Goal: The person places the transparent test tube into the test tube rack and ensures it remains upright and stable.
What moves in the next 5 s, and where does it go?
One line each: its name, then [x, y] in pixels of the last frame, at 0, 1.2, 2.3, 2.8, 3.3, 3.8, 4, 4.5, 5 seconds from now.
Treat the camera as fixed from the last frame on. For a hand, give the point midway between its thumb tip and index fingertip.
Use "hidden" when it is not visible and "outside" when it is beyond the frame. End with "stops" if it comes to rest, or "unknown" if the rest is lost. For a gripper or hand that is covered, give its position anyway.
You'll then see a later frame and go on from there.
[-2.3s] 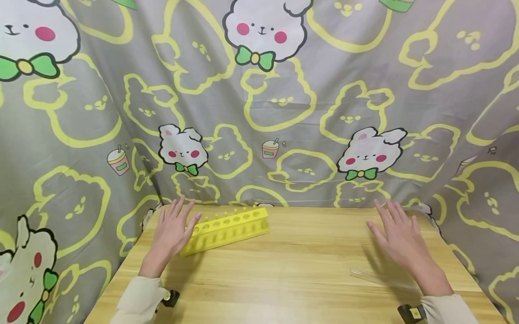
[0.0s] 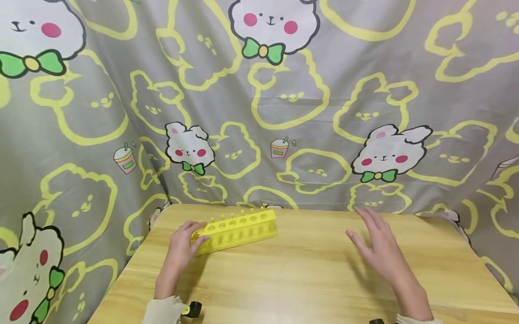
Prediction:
right hand: [353, 219] [310, 215] [282, 214] [271, 217] [259, 218] [254, 220] stops

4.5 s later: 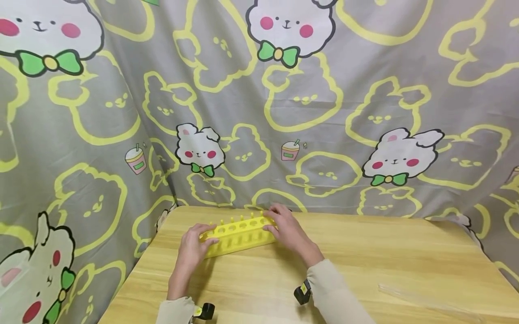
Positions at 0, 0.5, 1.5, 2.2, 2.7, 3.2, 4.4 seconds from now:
yellow test tube rack: [242, 234] [240, 235] [240, 235] [242, 237] [244, 237] [249, 238] [264, 237]
left hand: [216, 235] [216, 235] [216, 236] [218, 236] [220, 236] [225, 237] [241, 235]
right hand: [263, 222] [263, 222] [262, 223] [264, 225] [268, 226] [272, 227] [289, 230]

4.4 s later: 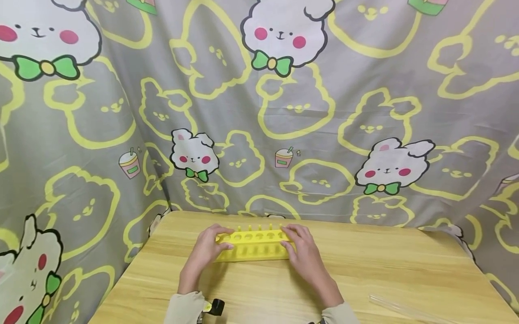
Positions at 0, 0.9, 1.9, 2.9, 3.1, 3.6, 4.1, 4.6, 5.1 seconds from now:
yellow test tube rack: [255, 244] [265, 245] [278, 246] [291, 246] [292, 246] [297, 246] stops
left hand: [233, 242] [242, 241] [250, 240] [262, 238] stops
right hand: [281, 237] [292, 239] [309, 242] [321, 241] [322, 241] [332, 239] [348, 250] [359, 269] [375, 290]

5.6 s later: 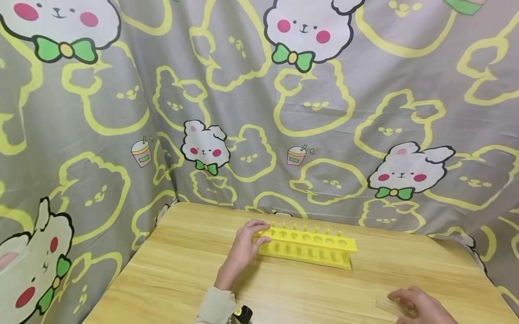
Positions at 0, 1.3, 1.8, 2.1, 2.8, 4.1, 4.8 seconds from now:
transparent test tube: [414, 318] [417, 315] [413, 306] [408, 293] [399, 277] [389, 250] [388, 240]
right hand: [394, 312] [400, 313] [399, 299] [389, 278] [385, 256] [392, 228] [395, 221]

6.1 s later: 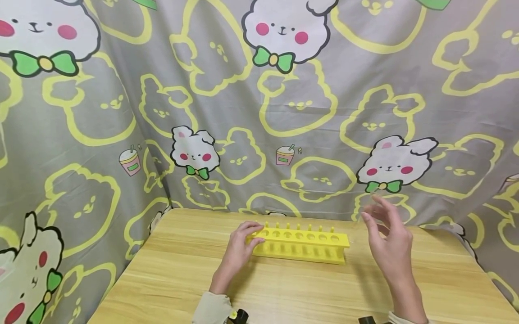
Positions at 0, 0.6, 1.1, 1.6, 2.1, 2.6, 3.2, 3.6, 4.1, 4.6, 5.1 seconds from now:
transparent test tube: [365, 222] [357, 220] [353, 221] [351, 221] [347, 221] [346, 222] [344, 222] [341, 221] [337, 220] [333, 219] [327, 219]
right hand: [371, 208] [364, 209] [360, 209] [358, 210] [354, 212] [355, 212] [351, 214] [348, 214] [341, 213] [336, 213] [332, 213]

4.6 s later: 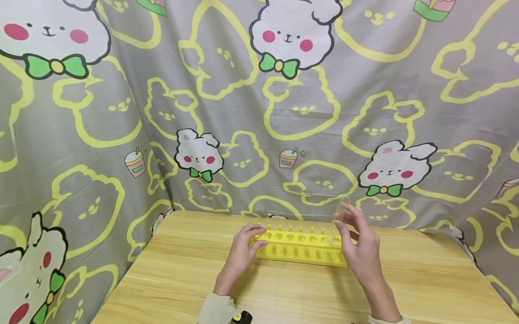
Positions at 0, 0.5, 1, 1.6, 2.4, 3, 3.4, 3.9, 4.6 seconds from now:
transparent test tube: [337, 221] [331, 221] [328, 222] [325, 221] [323, 221] [322, 222] [321, 222] [317, 221] [311, 222]
right hand: [340, 215] [336, 215] [332, 215] [329, 214] [327, 215] [326, 216] [324, 216] [322, 214] [314, 215]

